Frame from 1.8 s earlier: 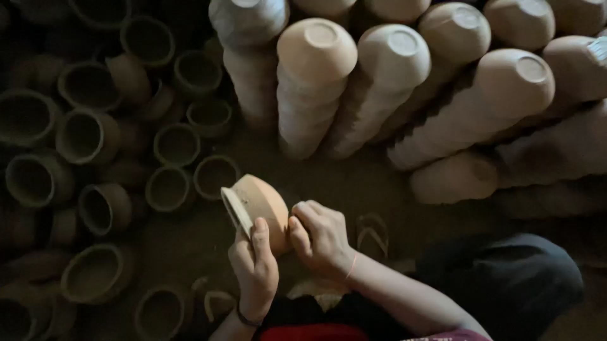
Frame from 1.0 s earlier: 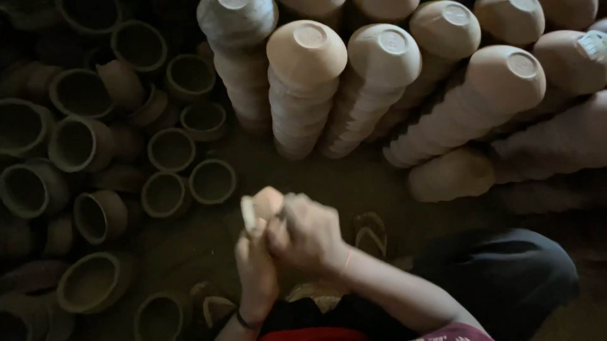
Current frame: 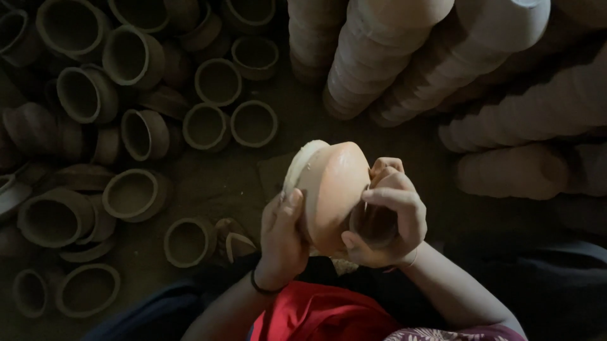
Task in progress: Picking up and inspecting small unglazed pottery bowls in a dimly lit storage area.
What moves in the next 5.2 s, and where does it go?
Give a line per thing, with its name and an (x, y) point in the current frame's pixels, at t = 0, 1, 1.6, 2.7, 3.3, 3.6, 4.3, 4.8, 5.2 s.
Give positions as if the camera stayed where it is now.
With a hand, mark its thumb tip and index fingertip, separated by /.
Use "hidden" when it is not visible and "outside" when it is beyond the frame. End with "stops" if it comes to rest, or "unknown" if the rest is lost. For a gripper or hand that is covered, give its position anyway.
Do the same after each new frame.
unglazed clay bowl: (328, 194) (315, 175) (309, 172) (298, 211) (311, 230) (320, 220) (303, 195) (313, 201) (312, 208)
small round cup-shaped smoothing tool: (374, 220) (359, 183) hidden (308, 183) hidden hidden (334, 212) (344, 251) (352, 237)
left hand: (291, 190)/(319, 180) (303, 198)/(317, 196) (301, 180)/(312, 176) (274, 191)/(285, 184) (294, 218)/(308, 219) (313, 233)/(319, 238) (266, 199)/(285, 186) (255, 205)/(282, 184) (318, 235)/(275, 210)
right hand: (340, 235)/(365, 192) (333, 182)/(358, 161) (317, 114)/(321, 133) (298, 182)/(305, 177) (296, 214)/(299, 203) (315, 168)/(316, 169) (318, 214)/(328, 195) (319, 250)/(347, 221) (330, 249)/(356, 206)

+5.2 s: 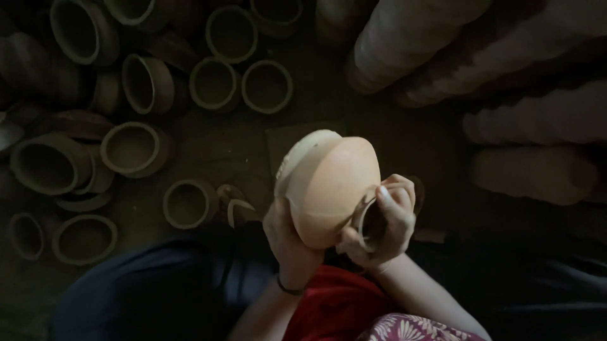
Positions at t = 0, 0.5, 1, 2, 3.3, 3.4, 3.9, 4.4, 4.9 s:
unglazed clay bowl: (329, 188) (330, 170) (334, 175) (365, 180) (340, 204) (337, 211) (375, 212) (379, 199) (372, 190)
small round cup-shaped smoothing tool: (373, 224) (356, 227) (375, 200) (415, 146) (375, 159) (369, 172) (383, 159) (397, 145) (388, 223)
left hand: (332, 216)/(290, 185) (272, 205)/(314, 175) (322, 194)/(339, 188) (352, 190)/(362, 189) (293, 183)/(340, 193) (297, 185)/(337, 197) (329, 238)/(355, 241) (374, 218)/(381, 221) (361, 202)/(394, 211)
right hand: (347, 233)/(383, 192) (324, 223)/(363, 197) (342, 209)/(370, 177) (409, 144)/(406, 121) (359, 170)/(359, 145) (358, 174)/(355, 153) (382, 159)/(362, 157) (413, 141)/(386, 133) (353, 250)/(386, 186)

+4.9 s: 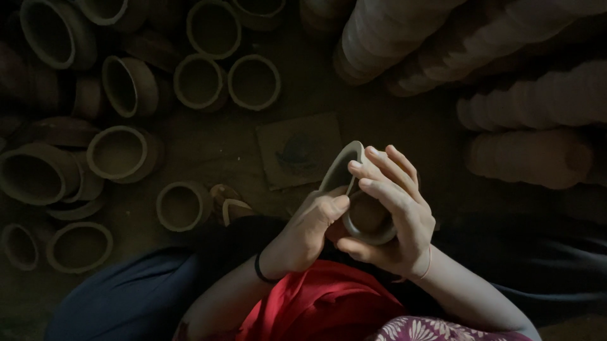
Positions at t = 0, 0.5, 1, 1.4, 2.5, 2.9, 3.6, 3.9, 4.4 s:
unglazed clay bowl: (353, 185) (343, 188) (345, 184) (367, 200) (365, 200) (347, 185) (327, 178) (323, 181) (319, 183)
small round cup-shaped smoothing tool: (369, 217) (373, 211) (370, 213) (380, 148) (383, 150) (395, 211) (373, 188) (364, 187) (346, 193)
left hand: (342, 197)/(378, 204) (345, 197)/(355, 216) (329, 220)/(375, 191) (359, 245)/(366, 235) (373, 225)/(377, 220) (318, 191)/(367, 173) (364, 224)/(351, 191) (345, 224)/(337, 189) (337, 221)/(332, 188)
right hand: (337, 247)/(364, 179) (344, 230)/(358, 177) (335, 234)/(357, 186) (387, 139)/(365, 135) (384, 140)/(366, 136) (371, 222)/(385, 176) (348, 213)/(349, 159) (346, 210)/(339, 157) (331, 216)/(333, 167)

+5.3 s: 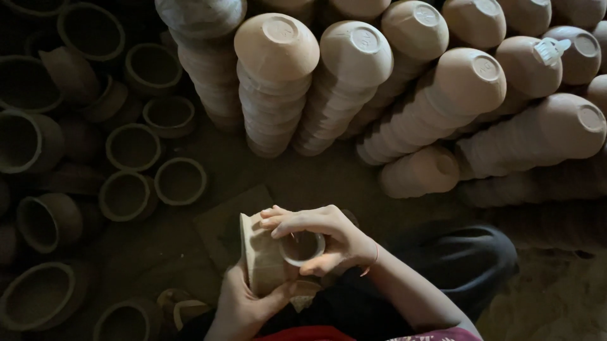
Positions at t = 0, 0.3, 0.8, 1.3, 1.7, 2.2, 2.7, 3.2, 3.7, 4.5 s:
unglazed clay bowl: (266, 254) (264, 254) (260, 255) (292, 260) (299, 254) (275, 261) (270, 257) (272, 261) (276, 261) (282, 255)
small round cup-shaped smoothing tool: (302, 245) (302, 248) (288, 258) (307, 208) (302, 201) (304, 268) (291, 264) (291, 259) (304, 242) hidden
left hand: (290, 286)/(284, 255) (297, 288)/(288, 257) (314, 286)/(294, 247) (304, 269)/(306, 269) (307, 284)/(315, 271) (269, 249)/(295, 243) (259, 256)/(287, 240) (248, 254)/(282, 231) (242, 255)/(287, 234) (236, 237)/(288, 223)
right hand: (302, 280)/(273, 237) (293, 275)/(275, 236) (279, 289)/(266, 240) (326, 215)/(292, 202) (311, 189)/(284, 202) (289, 285)/(281, 248) (280, 285)/(270, 247) (282, 287)/(261, 239) (296, 269)/(271, 225) (288, 308)/(273, 268)

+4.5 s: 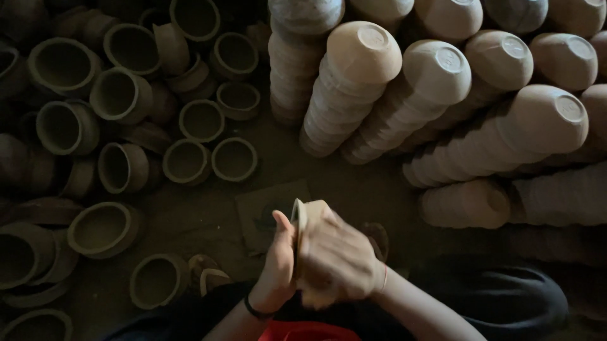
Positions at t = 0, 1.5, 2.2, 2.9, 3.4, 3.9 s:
unglazed clay bowl: (308, 242) (313, 234) (310, 235) (310, 232) (319, 233) (330, 242)
small round cup-shaped smoothing tool: hidden (360, 241) (356, 236) (341, 244) (347, 290) (353, 195)
left hand: (272, 213)/(319, 213) (286, 242)/(337, 218) (285, 226)/(334, 213) (307, 211)/(334, 204) (303, 210)/(324, 227) (345, 257)/(351, 255)
right hand: (312, 286)/(308, 245) (345, 266)/(339, 219) (350, 263)/(335, 217) (320, 267)/(317, 223) (339, 300)/(338, 257) (368, 189)/(345, 179)

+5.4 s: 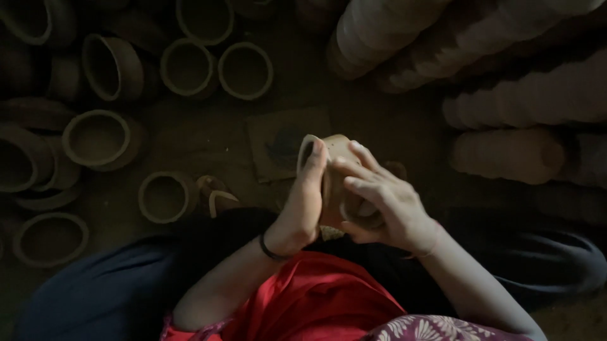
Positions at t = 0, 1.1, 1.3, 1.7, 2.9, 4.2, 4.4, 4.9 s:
unglazed clay bowl: (332, 180) (333, 182) (334, 184) (337, 182) (367, 196) (344, 189) (343, 189) (347, 178)
small round cup-shaped smoothing tool: (364, 208) (372, 196) (372, 185) (367, 177) (392, 138) (390, 192) (377, 194) (354, 272)
left hand: (310, 146)/(347, 146) (342, 209)/(363, 178) (325, 193)/(365, 168) (320, 163)/(360, 150) (375, 239)/(374, 234) (316, 171)/(366, 163) (331, 182)/(371, 181) (313, 162)/(368, 158)
right hand: (339, 225)/(345, 182) (350, 232)/(349, 171) (365, 217)/(350, 162) (353, 208)/(347, 154) (417, 132)/(375, 134) (366, 218)/(365, 161) (354, 221)/(358, 168) (356, 304)/(356, 227)

